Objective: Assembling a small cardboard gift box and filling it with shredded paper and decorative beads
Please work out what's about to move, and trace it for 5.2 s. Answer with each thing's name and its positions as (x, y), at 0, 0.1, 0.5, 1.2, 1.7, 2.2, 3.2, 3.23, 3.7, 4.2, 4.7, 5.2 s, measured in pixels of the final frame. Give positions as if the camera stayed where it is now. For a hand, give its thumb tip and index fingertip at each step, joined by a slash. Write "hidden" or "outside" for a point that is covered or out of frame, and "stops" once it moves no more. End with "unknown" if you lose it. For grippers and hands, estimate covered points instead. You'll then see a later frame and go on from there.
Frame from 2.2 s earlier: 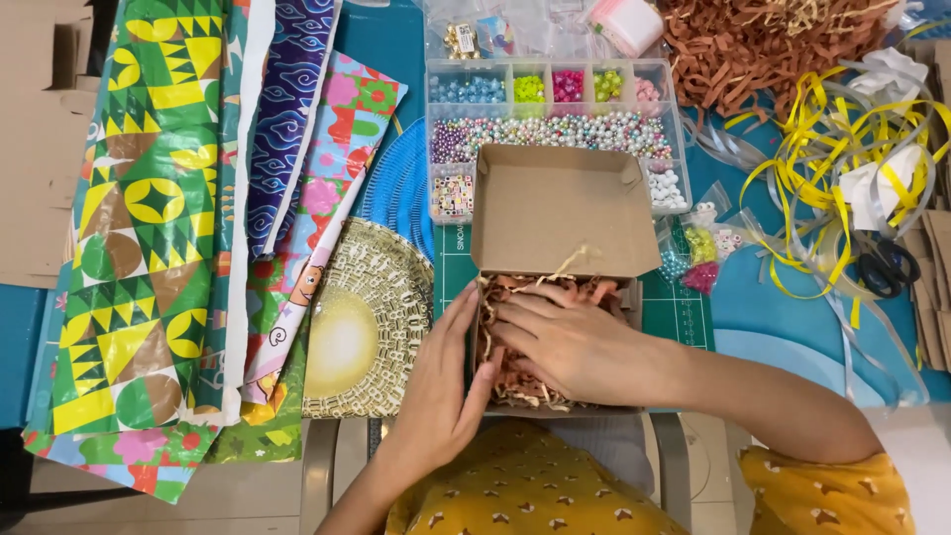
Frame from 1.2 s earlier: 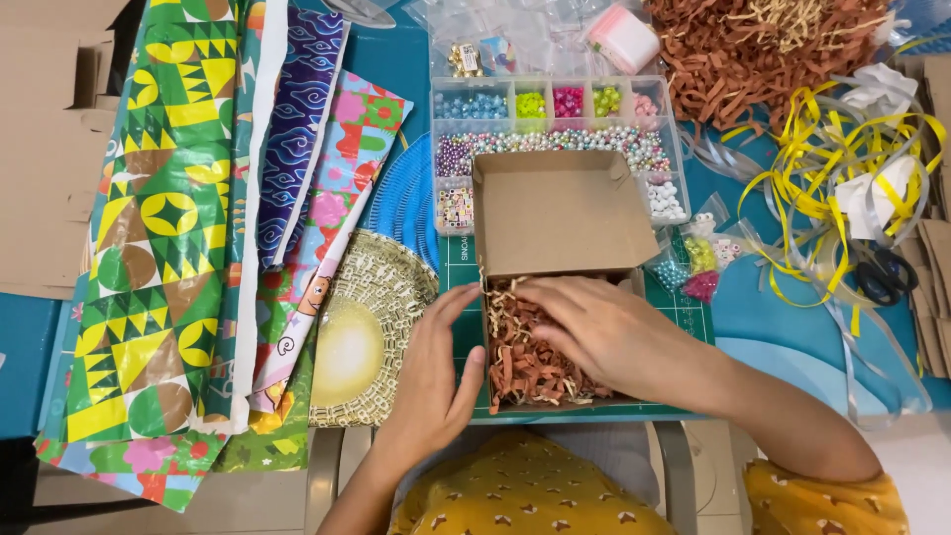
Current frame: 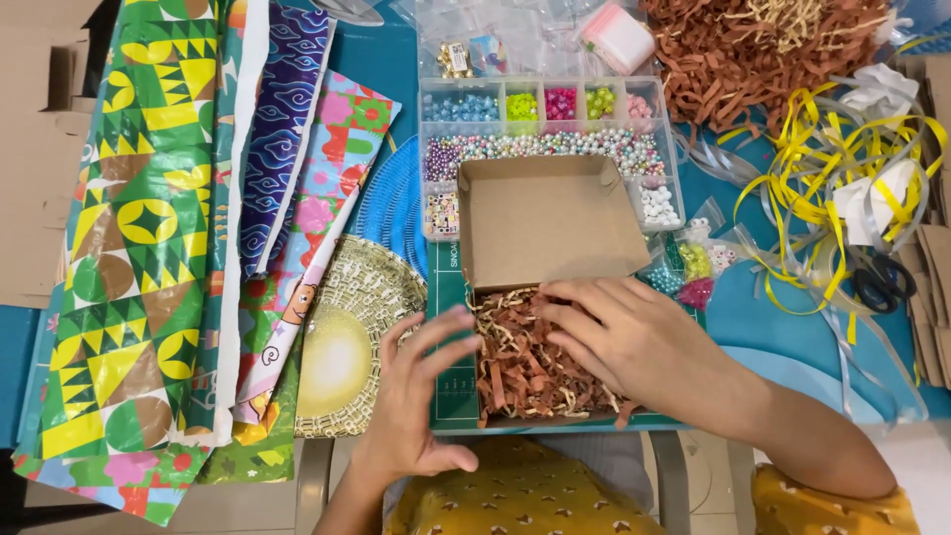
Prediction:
small brown cardboard gift box: (554, 293) (554, 293) (549, 285) (544, 293) (531, 301) stops
small bag of yellow beads: (694, 260) (694, 260) (694, 260) (694, 260) (694, 260) (701, 261) (586, 312) stops
small bag of light green pearl beads: hidden hidden hidden hidden (642, 239) (642, 239) (642, 239) (642, 239) (642, 239) (642, 262) (488, 332) (492, 327)
left hand: (484, 468)/(482, 342) (496, 479)/(451, 310) (518, 457)/(455, 295) (521, 442)/(462, 304) (504, 445)/(447, 307) (510, 437)/(454, 305) (510, 438)/(452, 308) (509, 438)/(451, 309) (505, 435)/(449, 307) (515, 434)/(460, 308) stops
right hand: (553, 345)/(535, 312) (537, 341)/(512, 319) (492, 352)/(484, 323) (567, 393)/(532, 363) (749, 278)/(746, 253) (693, 260)/(711, 244) (635, 287)/(648, 272) (661, 267)/(671, 258) (646, 237)/(652, 209) (673, 251)/(690, 229) (483, 298)/(483, 306) (642, 279)/(639, 262)

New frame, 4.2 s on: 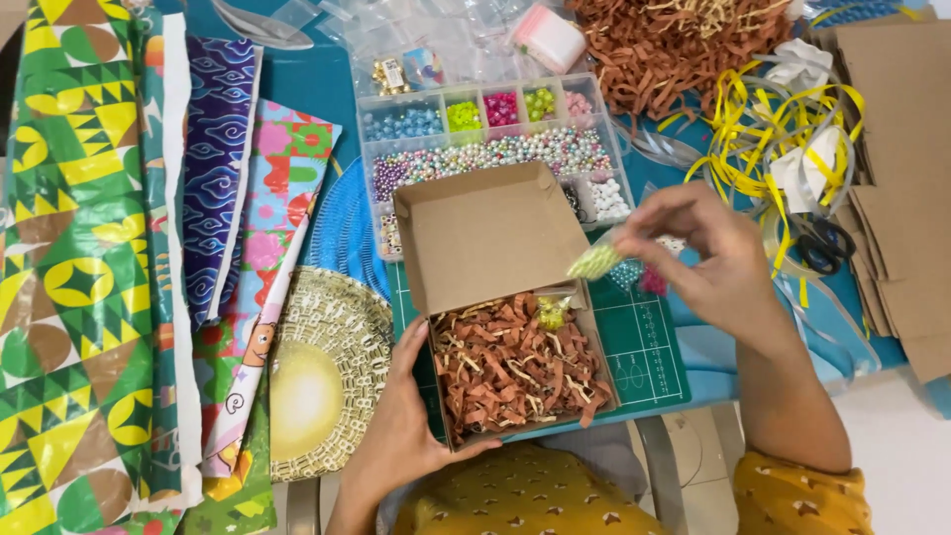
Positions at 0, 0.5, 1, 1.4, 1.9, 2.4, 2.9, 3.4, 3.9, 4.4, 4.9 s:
small bag of light green pearl beads: (594, 262) (456, 349) (463, 340) stops
small bag of magenta beads: (654, 279) (654, 279) (654, 279) (659, 275) (668, 299) (475, 410) stops
small bag of turquoise beads: (624, 273) (624, 273) (624, 273) (624, 273) (624, 273) (624, 273) (624, 273) (621, 270) (554, 370) (568, 379) (565, 377)
right hand: (622, 248)/(634, 225) (445, 316)/(446, 324) (598, 277)/(593, 261) (644, 280)/(657, 234) (680, 290)/(677, 271) (486, 425)/(496, 414) (548, 402)/(532, 384) (615, 270)/(631, 233) (584, 376)/(576, 371) (597, 405)/(590, 400) (681, 241)/(697, 205)

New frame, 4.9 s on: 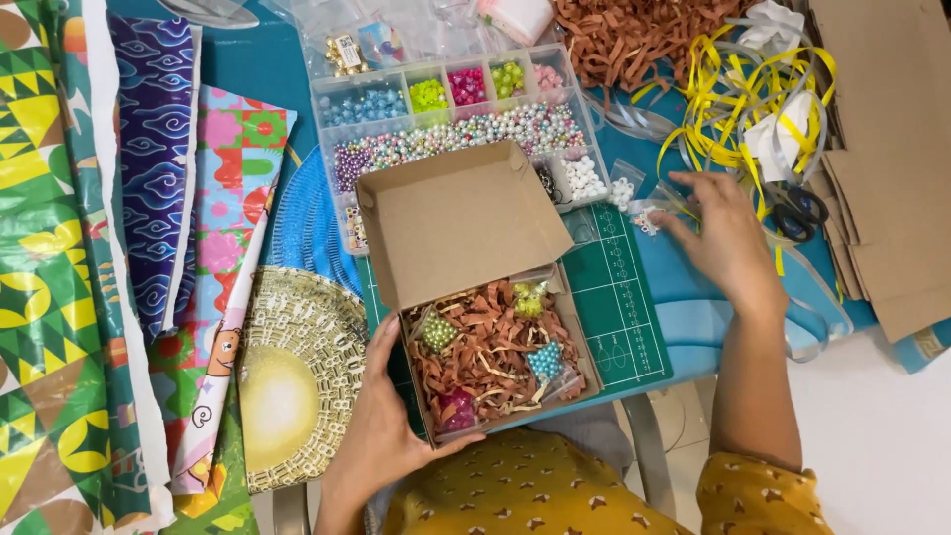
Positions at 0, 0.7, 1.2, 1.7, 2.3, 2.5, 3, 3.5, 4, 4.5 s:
small bag of white patterned beads: (648, 220) (491, 347) (487, 333) stops
small bag of plain white beads: (621, 190) (621, 190) (621, 190) (623, 200) (486, 383) (487, 388) (499, 390) stops
small clear bag of metal findings: (581, 229) (581, 229) (581, 229) (581, 229) (581, 229) (581, 229) (581, 229) (586, 252) (487, 356) (471, 358)
left hand: (478, 440)/(391, 324) (481, 440)/(395, 328) (480, 440)/(396, 329) (478, 438)/(393, 328) (482, 441)/(397, 329) (482, 440)/(397, 326) (484, 441)/(397, 326) (484, 441)/(398, 325) (480, 478)/(399, 329) (404, 357)/(361, 281)
right hand: (656, 216)/(671, 178) (509, 337)/(495, 326) (489, 297)/(492, 286) (620, 194)/(625, 153) (501, 389)/(503, 382) (507, 409)/(506, 402) (599, 251)/(585, 232) (606, 258)/(609, 255) (503, 369)/(492, 359) (555, 247)/(574, 187)

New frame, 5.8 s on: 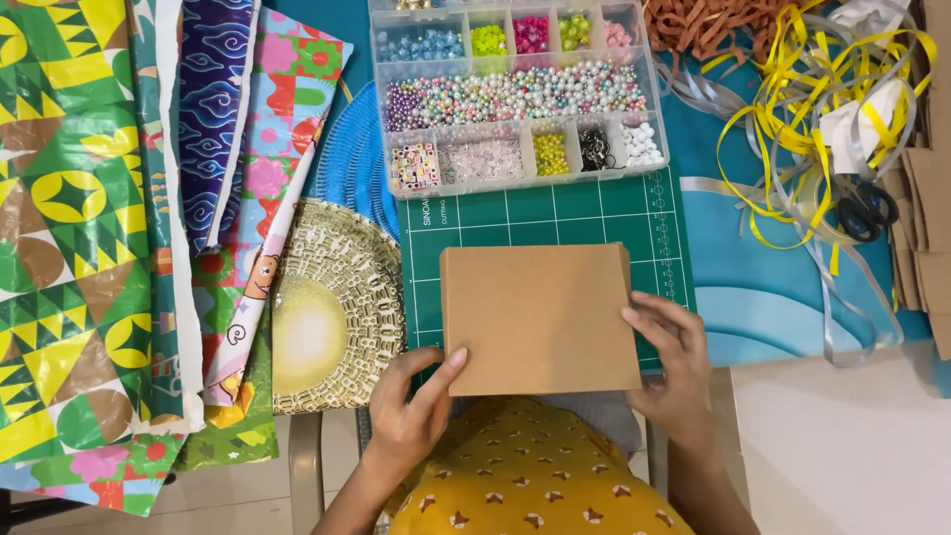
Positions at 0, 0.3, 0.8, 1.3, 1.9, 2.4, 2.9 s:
small brown cardboard gift box: (539, 318) (543, 322) (540, 321) (535, 324) (539, 315) (536, 313) (606, 312)
left hand: (438, 368)/(455, 353) (458, 398)/(455, 361) (452, 379)/(454, 363) (485, 449)/(456, 367) (504, 324)/(495, 243) (472, 326)/(436, 240) (533, 329)/(476, 226)
right hand: (605, 361)/(631, 312) (631, 375)/(647, 337) (616, 374)/(640, 347) (603, 411)/(626, 349) (576, 311)/(575, 241) (615, 305)/(611, 237) (697, 299)/(689, 225)

